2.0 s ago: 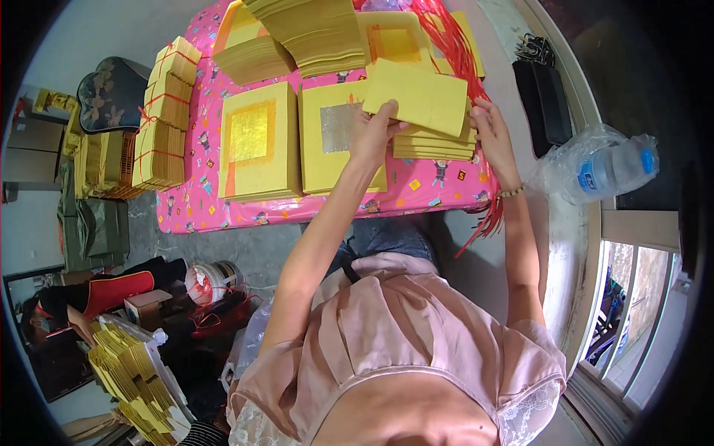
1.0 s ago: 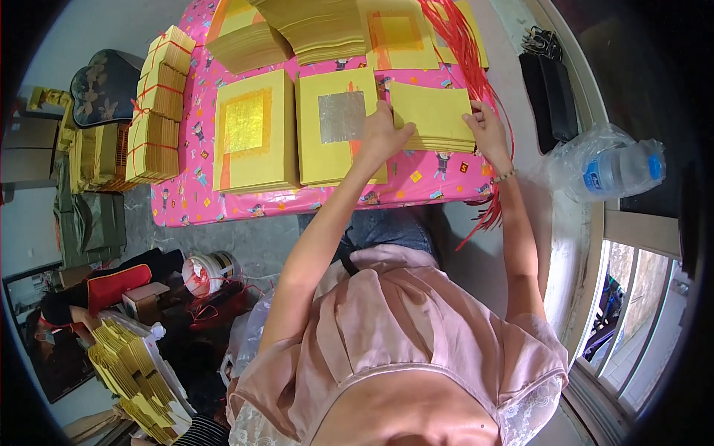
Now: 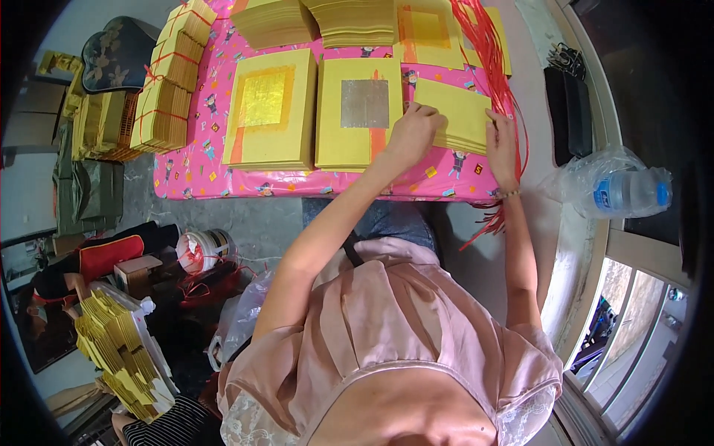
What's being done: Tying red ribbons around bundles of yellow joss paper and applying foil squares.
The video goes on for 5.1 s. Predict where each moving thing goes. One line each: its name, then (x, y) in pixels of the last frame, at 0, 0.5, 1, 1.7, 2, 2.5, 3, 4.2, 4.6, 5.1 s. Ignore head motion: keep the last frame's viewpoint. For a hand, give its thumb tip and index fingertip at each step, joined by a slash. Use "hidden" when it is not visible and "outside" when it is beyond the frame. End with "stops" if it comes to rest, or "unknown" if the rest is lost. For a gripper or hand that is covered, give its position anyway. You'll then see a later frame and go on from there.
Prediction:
yellow joss paper with silver foil: (360, 110) (360, 110) (362, 110) (362, 111) (363, 111) (363, 106) (359, 81) stops
left hand: (428, 127)/(440, 119) (365, 155)/(367, 139) (358, 167)/(360, 152) (361, 160)/(358, 153) (361, 159)/(357, 153) (360, 153)/(359, 146) (376, 135)/(376, 101) (381, 124)/(374, 89) stops
right hand: (490, 124)/(490, 112) (409, 151)/(411, 137) (395, 166)/(398, 156) (395, 157)/(398, 152) (396, 158)/(398, 153) (390, 156)/(392, 147) (388, 65)/(392, 63) (365, 59)/(365, 57) (365, 63)/(365, 59) (384, 105)/(392, 99)

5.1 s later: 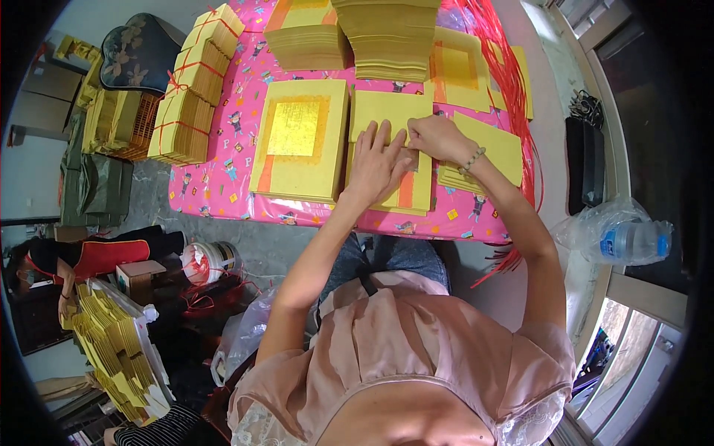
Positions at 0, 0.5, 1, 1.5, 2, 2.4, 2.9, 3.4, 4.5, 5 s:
yellow joss paper with silver foil: (392, 114) (393, 118) (398, 114) (399, 104) (489, 133) (485, 154) (482, 155) (483, 155) (495, 149) (495, 149)
left hand: (406, 161)/(404, 130) (398, 164)/(384, 128) (394, 138)/(376, 105) (377, 97)/(344, 76) (450, 131)/(441, 108) (453, 156)/(439, 138) (453, 159)/(438, 141) (456, 159)/(438, 139) (380, 208)/(385, 188) (380, 204)/(382, 190)
right hand: (411, 142)/(418, 137) (412, 145)/(418, 138) (417, 138)/(419, 129) (418, 130)/(424, 125) (508, 148)/(518, 132) (502, 169)/(513, 155) (500, 169)/(509, 156) (504, 168)/(514, 157) (413, 210)/(415, 194) (415, 199)/(419, 191)

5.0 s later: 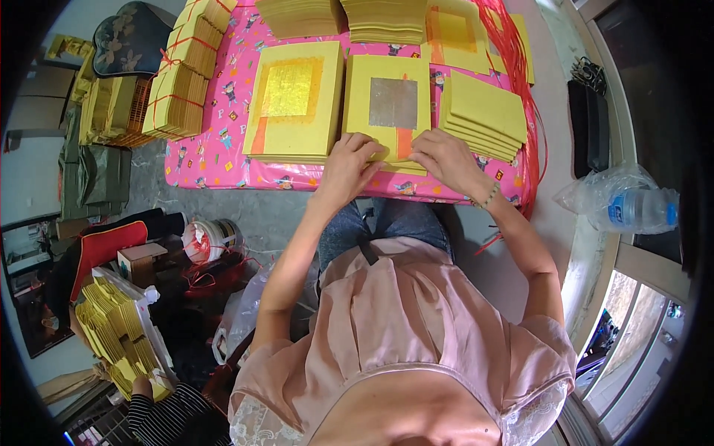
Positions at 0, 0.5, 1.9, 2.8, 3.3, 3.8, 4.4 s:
yellow joss paper with silver foil: (388, 108) (389, 109) (387, 74) (389, 75) stops
left hand: (379, 165)/(380, 150) (379, 163)/(381, 151) (402, 123)/(401, 85) (404, 122)/(401, 88) (411, 129)/(398, 92) (414, 133)/(398, 93) (406, 135)/(379, 93)
right hand: (414, 159)/(419, 152) (414, 156)/(417, 150) (402, 52)/(405, 51) (388, 58)/(387, 56) (388, 60)/(387, 57) (412, 110)/(417, 101) (410, 114)/(417, 100)

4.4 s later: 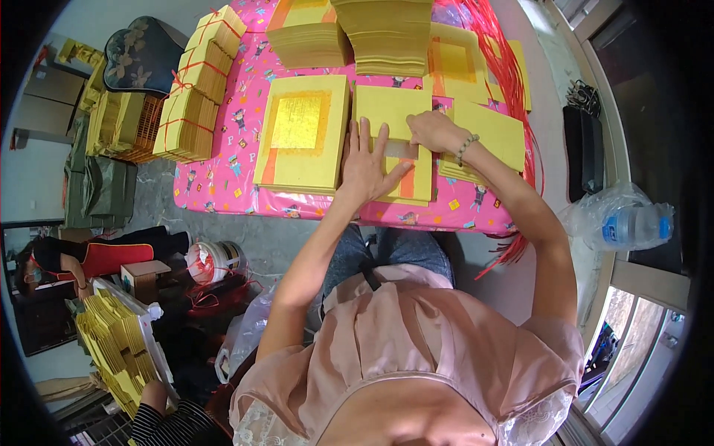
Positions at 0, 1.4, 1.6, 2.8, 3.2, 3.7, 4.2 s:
yellow joss paper with silver foil: (393, 113) (480, 98) (487, 123) (486, 131) (495, 131) stops
left hand: (408, 166)/(383, 125) (440, 96)/(428, 75) (457, 122)/(448, 107) (457, 126)/(441, 106) (397, 174)/(393, 144) (380, 196)/(384, 174) (383, 195)/(383, 174)
right hand: (412, 144)/(419, 131) (507, 125)/(512, 114) (514, 141)/(520, 131) (522, 146)/(535, 138) (445, 176)/(448, 164) (412, 198)/(416, 188) (411, 188)/(418, 184)

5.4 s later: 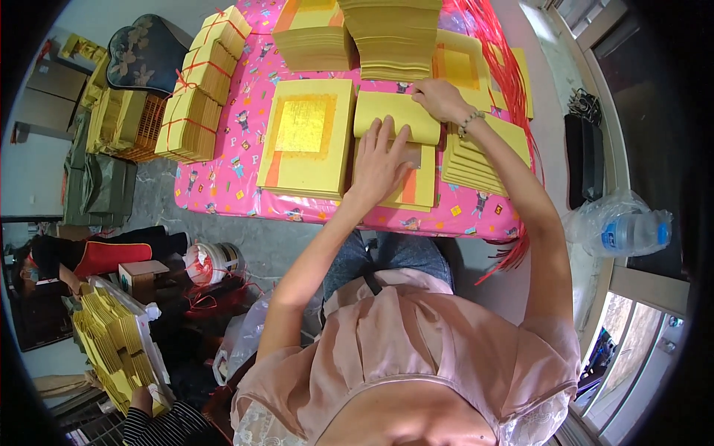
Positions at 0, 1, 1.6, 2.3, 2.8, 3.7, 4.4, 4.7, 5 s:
yellow joss paper with silver foil: (397, 116) (398, 114) (397, 115) (394, 116) (397, 118) (404, 73) (489, 95) (490, 126) (491, 143)
left hand: (408, 162)/(406, 127) (411, 159)/(402, 123) (416, 166)/(403, 130) (414, 170)/(401, 133) (412, 171)/(392, 130) (398, 78)/(347, 45) (455, 95)/(451, 72) (461, 123)/(457, 107) (464, 141)/(459, 123)
right hand: (414, 95)/(418, 95) (397, 98)/(396, 93) (395, 98)/(394, 92) (416, 144)/(421, 133) (416, 150)/(423, 139) (437, 90)/(436, 80) (520, 120)/(530, 107) (509, 149)/(518, 144) (509, 165)/(520, 157)

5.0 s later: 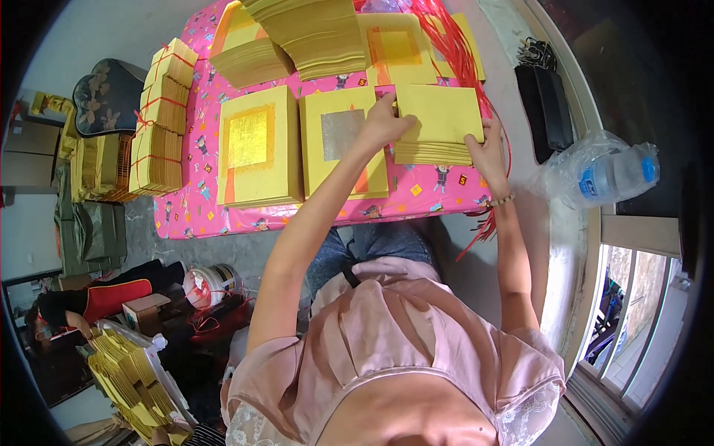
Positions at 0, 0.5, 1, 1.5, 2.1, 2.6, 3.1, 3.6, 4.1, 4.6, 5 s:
yellow joss paper with silver foil: (440, 114) (418, 115) stops
yellow joss paper with silver foil: (340, 139) (340, 139) (340, 139) (340, 139) (337, 145) (336, 144) (337, 145) (336, 143) (335, 140) (332, 128) (335, 111)
left hand: (413, 118)/(407, 102) (411, 126)/(398, 99) (411, 132)/(406, 120) (342, 178)/(341, 157) (348, 194)/(345, 177) (347, 188)/(344, 178) (347, 195)/(344, 179) (346, 187)/(343, 177) (346, 180)/(344, 167) (339, 163)/(337, 135) (359, 155)/(349, 120)
right hand: (467, 133)/(478, 122) (426, 129)/(430, 102) (429, 128)/(432, 102) (400, 144)/(400, 132) (378, 182)/(381, 177) (377, 194)/(377, 176) (379, 190)/(380, 175) (373, 194)/(374, 174) (370, 180)/(366, 168) (368, 144)/(366, 135) (357, 90)/(365, 87)

